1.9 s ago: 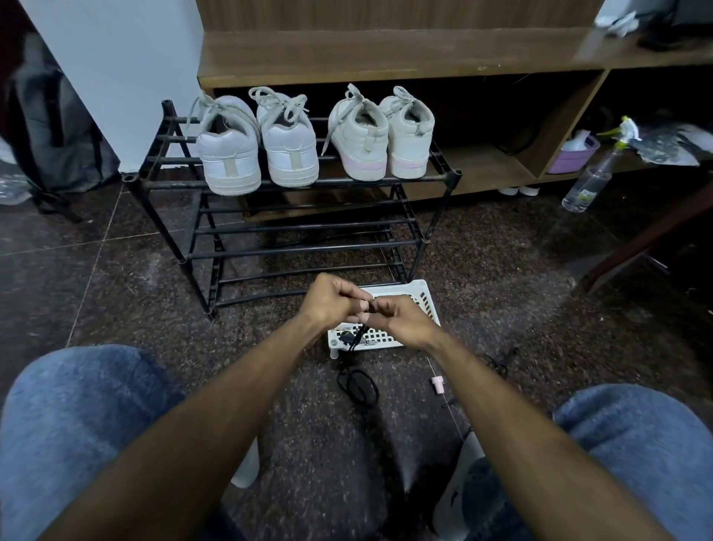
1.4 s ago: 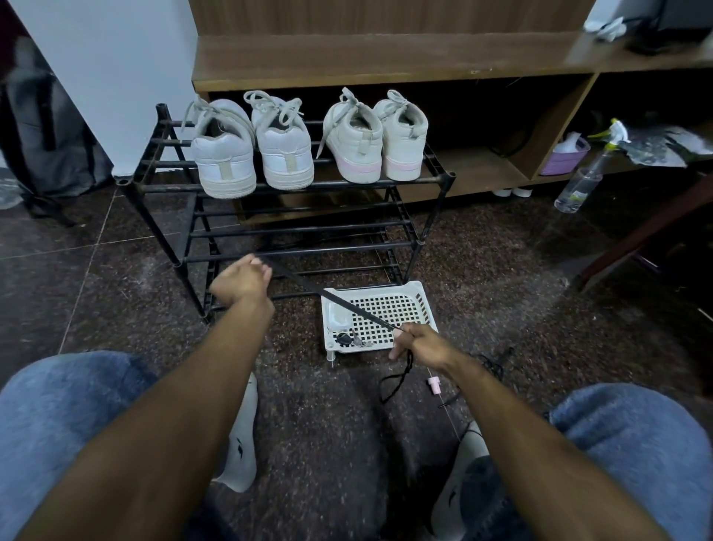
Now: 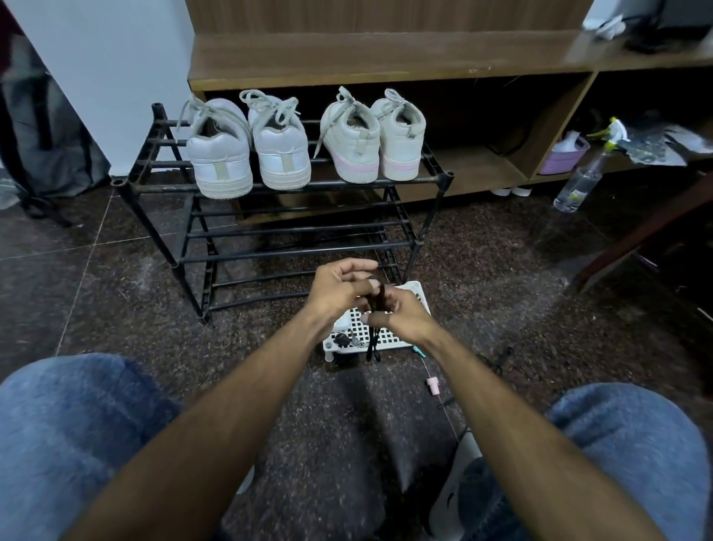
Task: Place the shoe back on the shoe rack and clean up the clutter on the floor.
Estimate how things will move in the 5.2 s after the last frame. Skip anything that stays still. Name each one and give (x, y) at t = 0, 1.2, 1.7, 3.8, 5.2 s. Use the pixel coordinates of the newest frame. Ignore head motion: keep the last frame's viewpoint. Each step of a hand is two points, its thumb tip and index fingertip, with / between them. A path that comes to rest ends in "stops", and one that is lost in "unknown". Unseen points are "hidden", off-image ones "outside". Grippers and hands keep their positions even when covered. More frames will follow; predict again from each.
black shoelace: (374, 318) (382, 320) (408, 320) stops
black shoelace: (497, 363) (497, 363) (497, 363) (464, 339) (353, 327)
white plastic basket: (377, 326) (377, 326) (368, 302) (376, 318) (376, 318)
left hand: (376, 287)/(376, 269) (366, 346)/(375, 338) (330, 334)/(324, 326) (344, 355)/(354, 348) (390, 234)/(391, 228)
right hand: (365, 318)/(364, 306) (384, 289)/(378, 290) (399, 307)/(398, 303) (503, 279)/(494, 278) (398, 251)/(397, 264)

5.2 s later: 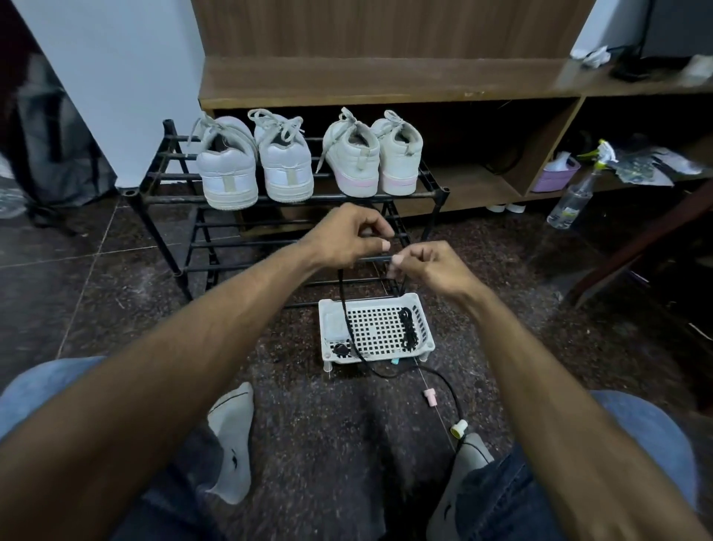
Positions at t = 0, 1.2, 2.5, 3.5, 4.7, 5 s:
black shoelace: (352, 332) (424, 265) (367, 270) (388, 264) (336, 319) (332, 317)
left hand: (388, 244)/(389, 239) (375, 179)/(379, 174) (300, 151)/(305, 118) (303, 321)/(307, 302) (307, 272)/(320, 283) (312, 280)/(325, 291)
right hand: (396, 261)/(394, 273) (431, 282)/(432, 294) (370, 293)/(379, 301) (405, 216)/(409, 217) (385, 321)/(380, 308) (324, 321)/(323, 308)

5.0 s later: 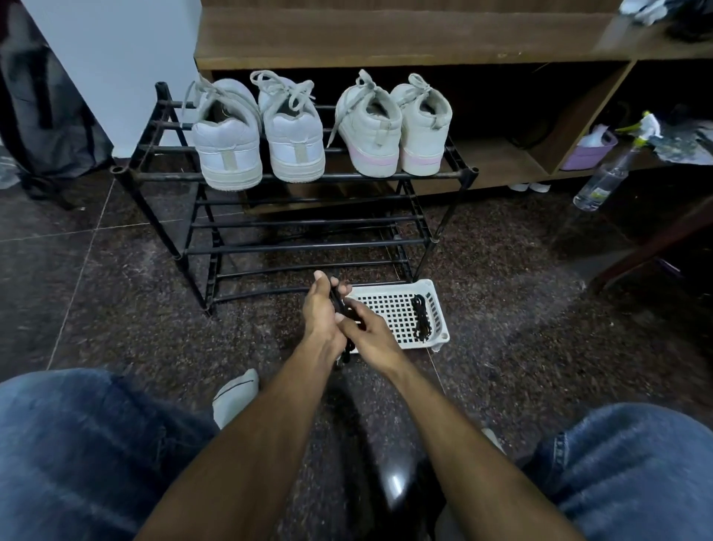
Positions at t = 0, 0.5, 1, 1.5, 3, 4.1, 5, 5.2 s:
black shoelace: (344, 313) (358, 310) (397, 298) (391, 299) (389, 286) stops
small pink smiley stamp: (429, 428) (429, 428) (429, 428) (429, 428) (364, 401) hidden (368, 308) (368, 308)
left hand: (322, 271)/(337, 284) (347, 298)/(358, 302) (335, 324)/(331, 317) (328, 332)/(330, 321) (367, 389)/(370, 388) (370, 317)/(378, 288) (341, 331)/(330, 326) (341, 332)/(333, 325)
right hand: (335, 317)/(334, 301) (353, 327)/(355, 334) (398, 305)/(401, 313) (400, 307)/(410, 309) (429, 418)/(445, 403) (383, 320)/(381, 314) (383, 359)/(394, 362) (388, 353)/(398, 359)

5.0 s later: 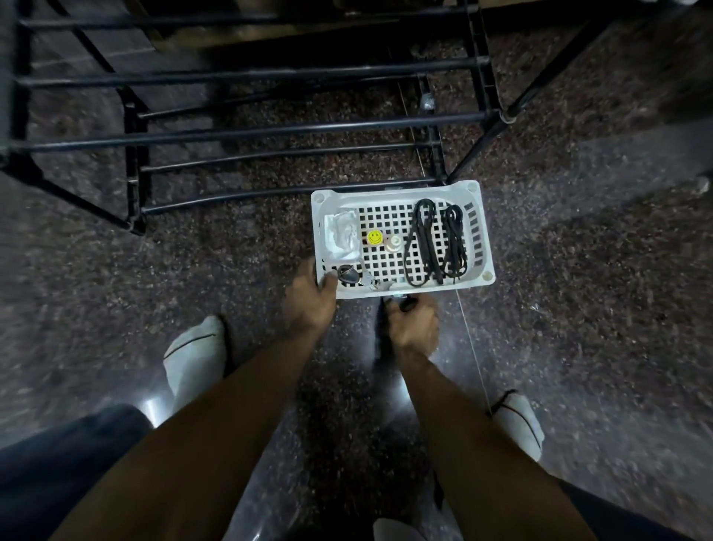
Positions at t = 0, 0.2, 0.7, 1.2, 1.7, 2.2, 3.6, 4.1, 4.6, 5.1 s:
small pink smiley stamp: (374, 238) (374, 238) (374, 238) (374, 238) (374, 238) (374, 238) (368, 243) (366, 239) (365, 241) (373, 254)
small teal stamp: (398, 299) (399, 301) (403, 308) (378, 259) (372, 264) stops
right hand: (393, 302)/(408, 305) (401, 294)/(414, 299) (400, 314)/(408, 323) (383, 254)/(401, 269) (394, 244)/(400, 239) (406, 254)/(410, 245) (368, 231)/(373, 220) (378, 242)/(378, 244) (367, 243)/(371, 233) (402, 269)/(392, 234)

